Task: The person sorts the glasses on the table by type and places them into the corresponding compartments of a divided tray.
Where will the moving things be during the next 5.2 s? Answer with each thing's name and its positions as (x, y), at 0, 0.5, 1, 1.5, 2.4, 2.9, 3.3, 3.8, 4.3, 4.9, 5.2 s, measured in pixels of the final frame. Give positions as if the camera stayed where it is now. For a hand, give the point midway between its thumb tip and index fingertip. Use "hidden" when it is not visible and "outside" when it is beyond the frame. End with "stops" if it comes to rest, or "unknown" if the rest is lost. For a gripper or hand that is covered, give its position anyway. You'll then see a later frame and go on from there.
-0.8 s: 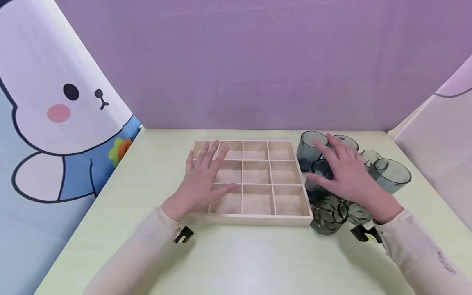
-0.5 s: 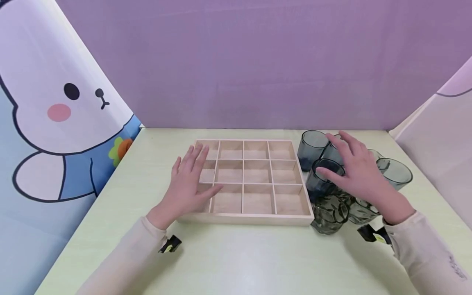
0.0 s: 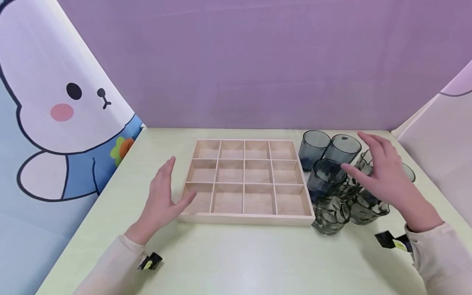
tall blue-gray glass: (408, 173) (408, 173) (408, 173) (408, 173) (386, 183) (384, 181) (379, 179) (384, 177) (391, 172) (397, 160) (393, 152)
left hand: (184, 174) (174, 192) (176, 203) (177, 207) stops
right hand: (352, 149) (387, 149) (405, 155) (408, 161) (395, 174) (393, 172) (393, 172) (397, 170) (408, 159) (416, 143) (411, 135)

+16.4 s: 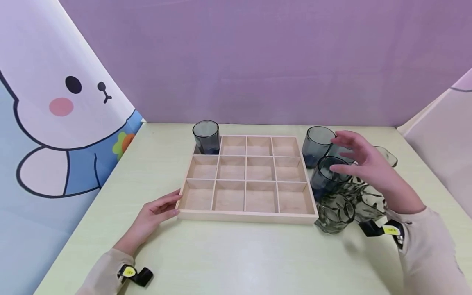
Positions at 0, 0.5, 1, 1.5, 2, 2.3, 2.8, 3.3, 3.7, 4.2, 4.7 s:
tall blue-gray glass: (327, 176) (327, 176) (330, 176) (329, 177) (330, 176) (332, 171) (332, 163) (327, 155) (319, 149) (302, 144) (288, 145)
right hand: (331, 150) (332, 162) (328, 170) (327, 170) (326, 169) (331, 163) (332, 153) (326, 144) (317, 136) (300, 130) (284, 132)

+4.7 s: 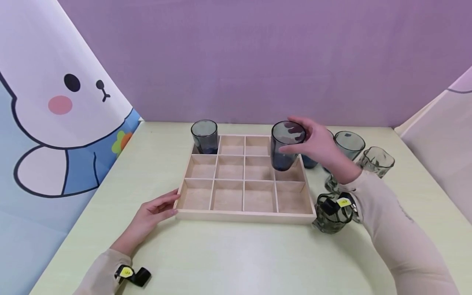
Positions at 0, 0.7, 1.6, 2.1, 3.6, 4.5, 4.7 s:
tall blue-gray glass: (286, 145) (268, 143) (252, 137) (243, 132) (233, 137) stops
right hand: (282, 132) (263, 130) (249, 122) (241, 116) (228, 128) stops

